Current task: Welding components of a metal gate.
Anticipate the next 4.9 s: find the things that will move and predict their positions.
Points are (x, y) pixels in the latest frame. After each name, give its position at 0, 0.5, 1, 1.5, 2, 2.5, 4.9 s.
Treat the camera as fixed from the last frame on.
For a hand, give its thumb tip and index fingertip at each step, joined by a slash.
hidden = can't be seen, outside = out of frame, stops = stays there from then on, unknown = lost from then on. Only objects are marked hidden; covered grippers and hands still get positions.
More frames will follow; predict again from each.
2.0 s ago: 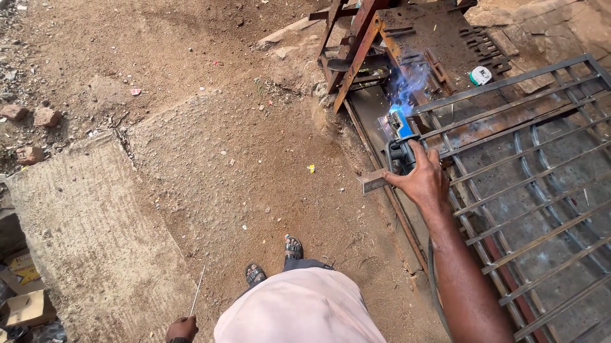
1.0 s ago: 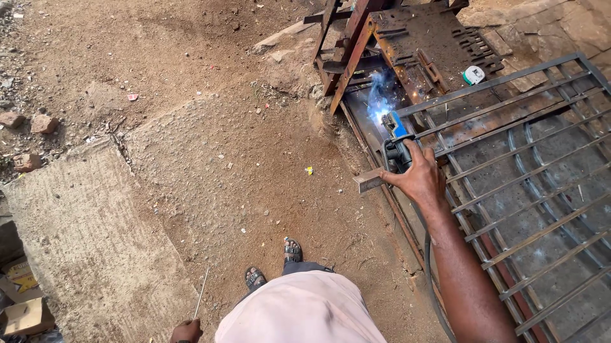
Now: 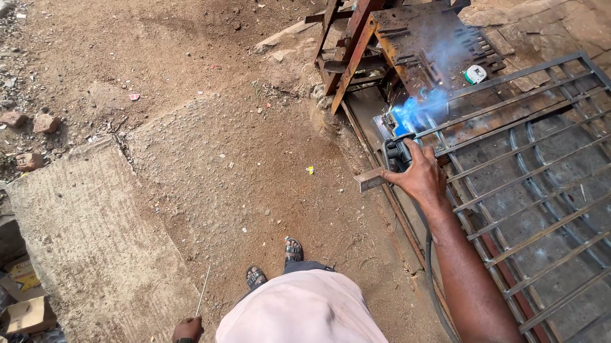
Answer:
blue and black electrode holder: (398, 145) (423, 139) outside (539, 124) (524, 154) (562, 163) (485, 77)
thin welding rod: (203, 291) (204, 270) (247, 172) outside (471, 80) (481, 126) hidden
left hand: (201, 312)/(197, 319) (195, 292)/(190, 296) (218, 194)/(215, 196) (489, 26)/(468, 21) (407, 89)/(390, 97) (429, 130)/(407, 129) outside
right hand: (383, 176)/(408, 139) (404, 164)/(434, 137) (610, 224)/(589, 191) (517, 157)/(562, 146) (515, 184)/(532, 165) (544, 194)/(546, 182) (499, 139)/(532, 86)

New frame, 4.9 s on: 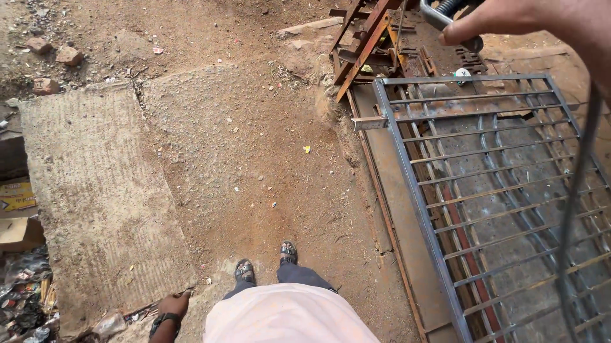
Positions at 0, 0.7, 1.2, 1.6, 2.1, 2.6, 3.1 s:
blue and black electrode holder: (449, 11) (412, 61) (402, 75) (396, 79) (389, 77) (393, 64) (394, 64)
thin welding rod: hidden (377, 84) (373, 92) (371, 97) (372, 95) (375, 89) (377, 89)
left hand: (188, 290)/(178, 299) (201, 269)/(189, 274) (199, 291)/(189, 295) (199, 285)/(189, 290) (201, 288)/(191, 293) stops
right hand: (451, 54)/(477, 26) (420, 112)/(429, 52) (410, 130)/(415, 69) (404, 132)/(406, 74) (399, 126)/(399, 69) (400, 114)/(405, 54) (401, 109)/(406, 52)

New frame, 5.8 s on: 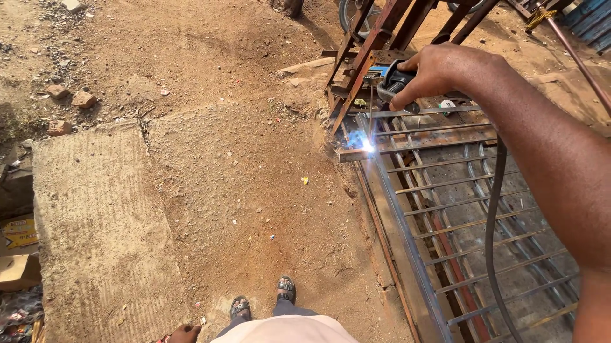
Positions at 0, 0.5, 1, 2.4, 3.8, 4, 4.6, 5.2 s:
blue and black electrode holder: (394, 78) (394, 78) (394, 79) (401, 87) (422, 151) (419, 149) (407, 148) (397, 143)
thin welding rod: (370, 107) (372, 107) (372, 108) (373, 115) (379, 146) (377, 148) (372, 146) (369, 146)
right hand: (398, 109)/(409, 67) (398, 111)/(409, 70) (398, 113)/(409, 72) (405, 121)/(415, 76) (415, 203)/(450, 145) (413, 201)/(447, 145) (404, 199)/(432, 139) (400, 191)/(416, 133)

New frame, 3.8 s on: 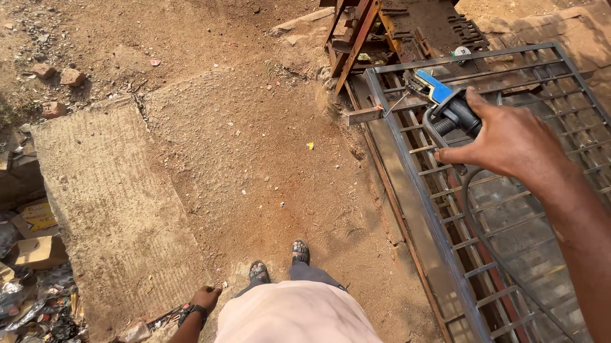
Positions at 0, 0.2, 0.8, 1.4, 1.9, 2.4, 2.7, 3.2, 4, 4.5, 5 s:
blue and black electrode holder: (447, 103) (443, 101) (430, 101) (419, 96) (411, 101) (401, 104) (398, 107) (401, 105) (405, 98) stops
thin welding rod: (398, 101) (395, 103) (390, 101) (387, 102) (380, 105) (375, 107) (374, 108) (376, 109) (380, 105) stops
right hand: (439, 160)/(478, 94) (437, 159)/(473, 95) (426, 156)/(457, 89) (422, 149)/(440, 83) (415, 152)/(428, 85) (408, 158)/(415, 86) (410, 159)/(413, 89) (413, 155)/(415, 88) (413, 152)/(420, 82) stops

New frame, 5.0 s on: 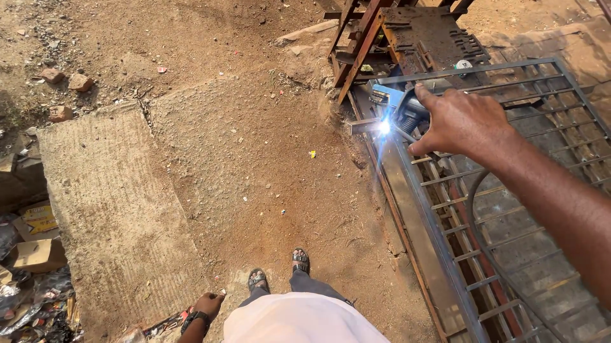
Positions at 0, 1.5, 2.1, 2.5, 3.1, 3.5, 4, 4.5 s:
blue and black electrode holder: (406, 105) (418, 108) (403, 117) stops
right hand: (413, 158)/(423, 89) (421, 161)/(432, 96) (413, 169)/(417, 102) (409, 170)/(406, 101) (409, 170)/(407, 100) stops

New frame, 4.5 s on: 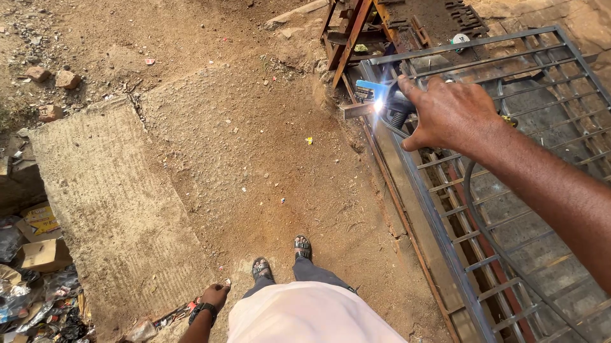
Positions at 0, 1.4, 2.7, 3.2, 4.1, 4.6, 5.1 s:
blue and black electrode holder: (393, 97) (417, 91) hidden outside hidden hidden hidden
thin welding rod: (371, 99) (382, 93) hidden outside outside hidden hidden
right hand: (407, 152)/(404, 80) (420, 147)/(434, 76) unknown

